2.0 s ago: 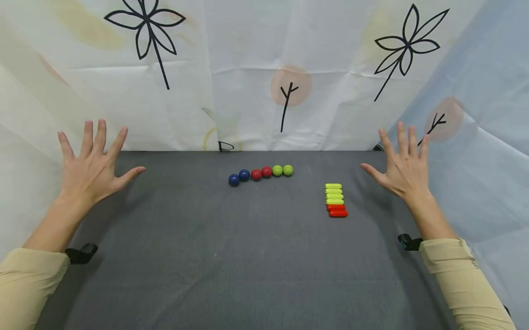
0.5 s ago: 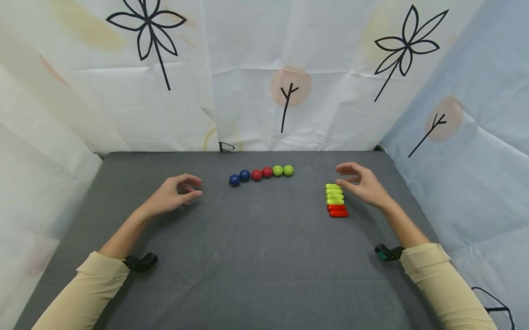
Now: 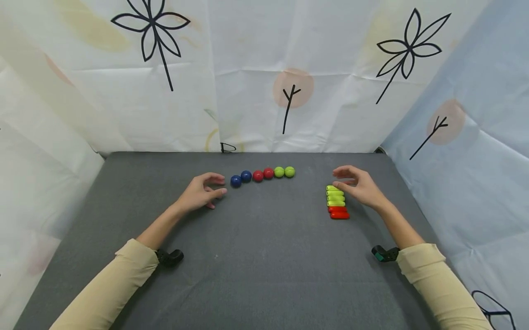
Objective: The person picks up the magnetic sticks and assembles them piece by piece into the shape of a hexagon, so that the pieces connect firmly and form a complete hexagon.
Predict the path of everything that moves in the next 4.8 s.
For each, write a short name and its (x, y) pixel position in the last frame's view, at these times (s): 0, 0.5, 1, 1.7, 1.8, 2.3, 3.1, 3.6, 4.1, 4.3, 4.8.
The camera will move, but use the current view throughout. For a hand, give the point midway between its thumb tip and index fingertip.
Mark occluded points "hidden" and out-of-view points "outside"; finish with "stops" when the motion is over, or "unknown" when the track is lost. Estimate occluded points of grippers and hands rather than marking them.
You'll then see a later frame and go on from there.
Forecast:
blue magnetic ball: (236, 182) (235, 181) (234, 185) (236, 216) (235, 223) (232, 241) stops
neon yellow magnetic stick: (333, 188) (333, 188) (333, 188) (333, 188) (333, 188) (333, 188) (327, 185) (286, 207) (252, 232) (247, 236) (246, 237)
left hand: (223, 186) (234, 181) (233, 184) (234, 216) (234, 224) (232, 242) (231, 242) (231, 242) (231, 242) (232, 242) (239, 239)
right hand: (334, 179) (333, 179) (334, 180) (335, 181) (335, 181) (335, 185) (330, 184) (289, 205) (253, 230) (248, 234) (247, 233)

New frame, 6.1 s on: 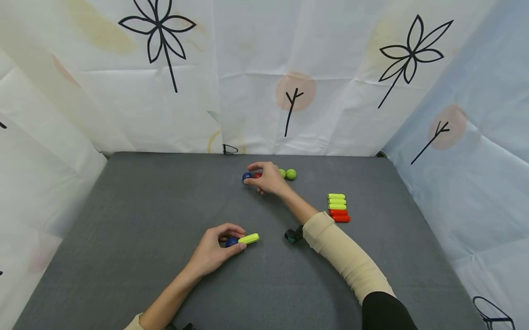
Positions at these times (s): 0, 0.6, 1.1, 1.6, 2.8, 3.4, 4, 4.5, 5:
blue magnetic ball: (247, 178) (248, 179) (262, 212) (264, 235) (259, 238) stops
neon yellow magnetic stick: (336, 196) (336, 196) (336, 196) (336, 196) (336, 196) (336, 196) (334, 194) (312, 203) (280, 233)
left hand: (245, 241) (244, 240) (245, 241) (245, 242) (257, 239) stops
right hand: (244, 175) (245, 178) (260, 213) (262, 238) (272, 224) (329, 190) (336, 194) (313, 205) (280, 234)

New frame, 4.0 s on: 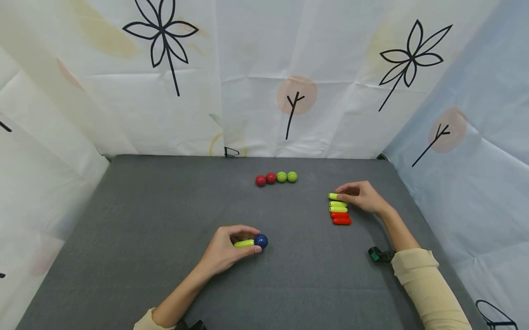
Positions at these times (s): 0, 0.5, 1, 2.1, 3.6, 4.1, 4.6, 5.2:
blue magnetic ball: (261, 241) (261, 241) (261, 241) (252, 241) (253, 243) (252, 242) (251, 241) hidden
red magnetic ball: (260, 181) (260, 181) (260, 181) (260, 181) (262, 183) (281, 213) (285, 234) (276, 237)
neon yellow magnetic stick: (244, 244) (244, 243) (245, 244) (243, 244) (243, 246) (243, 245) (241, 244) (218, 247)
neon yellow magnetic stick: (336, 196) (314, 206) (282, 235) (270, 239) (270, 241) (270, 239) (268, 239) (259, 241)
left hand: (259, 243) (259, 243) (260, 243) (266, 241) (266, 242) (266, 241) (264, 240) (274, 238)
right hand: (337, 196) (315, 207) (281, 236) (270, 219) (260, 184) (282, 215) (284, 237) (277, 239)

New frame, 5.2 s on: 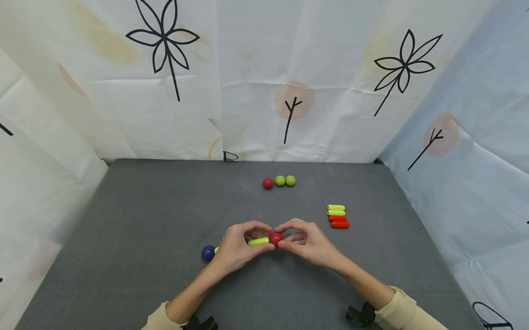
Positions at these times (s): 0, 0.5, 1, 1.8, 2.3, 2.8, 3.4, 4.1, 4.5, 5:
blue magnetic ball: (208, 254) (207, 255) (208, 255) (207, 254) (206, 254) (207, 255) (204, 254) (197, 254) stops
red magnetic ball: (275, 238) (273, 240) (273, 241) (272, 242) (273, 241) (272, 241) (270, 239) (263, 241) stops
neon yellow magnetic stick: (336, 207) (336, 207) (336, 207) (336, 205) (318, 210) (292, 241) (288, 239) (279, 241) stops
right hand: (276, 241) (287, 229) (326, 201) (336, 205) (320, 210) (290, 243) (285, 240) (278, 237) (278, 202) (267, 182)

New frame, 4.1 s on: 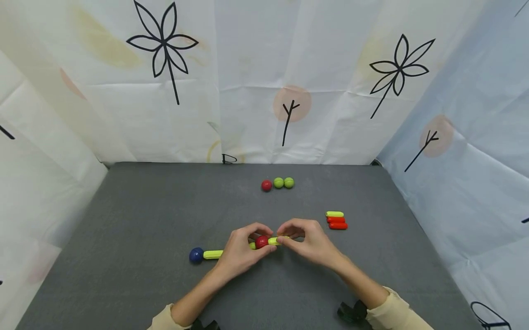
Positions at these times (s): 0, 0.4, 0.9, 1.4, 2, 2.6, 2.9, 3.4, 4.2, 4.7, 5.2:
blue magnetic ball: (197, 256) (195, 256) (196, 256) (195, 256) (195, 256) (196, 256) (194, 256) (190, 252) (192, 241) stops
red magnetic ball: (266, 185) (266, 185) (266, 186) (266, 187) (278, 197) (295, 232) (295, 238) (290, 239) (285, 240) stops
neon yellow magnetic stick: (252, 246) (251, 246) (251, 246) (251, 246) (251, 246) (251, 246) (250, 246) hidden hidden (229, 252) (229, 253)
left hand: (272, 243) (273, 243) (274, 244) (273, 243) (273, 244) (273, 244) (272, 243) (281, 243) (285, 243) stops
right hand: (276, 238) (277, 204) (265, 183) (263, 185) (276, 198) (295, 234) (293, 239) (288, 241) (306, 223) (334, 214) (332, 211)

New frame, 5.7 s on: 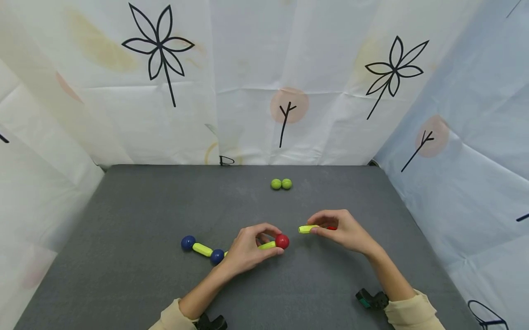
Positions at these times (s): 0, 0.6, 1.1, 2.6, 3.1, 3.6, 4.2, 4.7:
blue magnetic ball: (188, 243) (187, 243) (178, 242) (173, 241) stops
blue magnetic ball: (217, 257) (216, 257) (206, 256) (201, 256) stops
red magnetic ball: (282, 241) (281, 242) (270, 241) (265, 242) stops
green magnetic ball: (275, 184) (275, 184) (275, 184) (276, 184) (278, 184) (292, 208) (299, 237) (298, 234)
neon yellow magnetic stick: (203, 249) (201, 249) (191, 248) (187, 248) stops
neon yellow magnetic stick: (308, 229) (297, 238) (287, 240) (283, 240) (283, 240) stops
right hand: (310, 230) (297, 241) (287, 240) (274, 184) (277, 185) (291, 210) (299, 241) (295, 237)

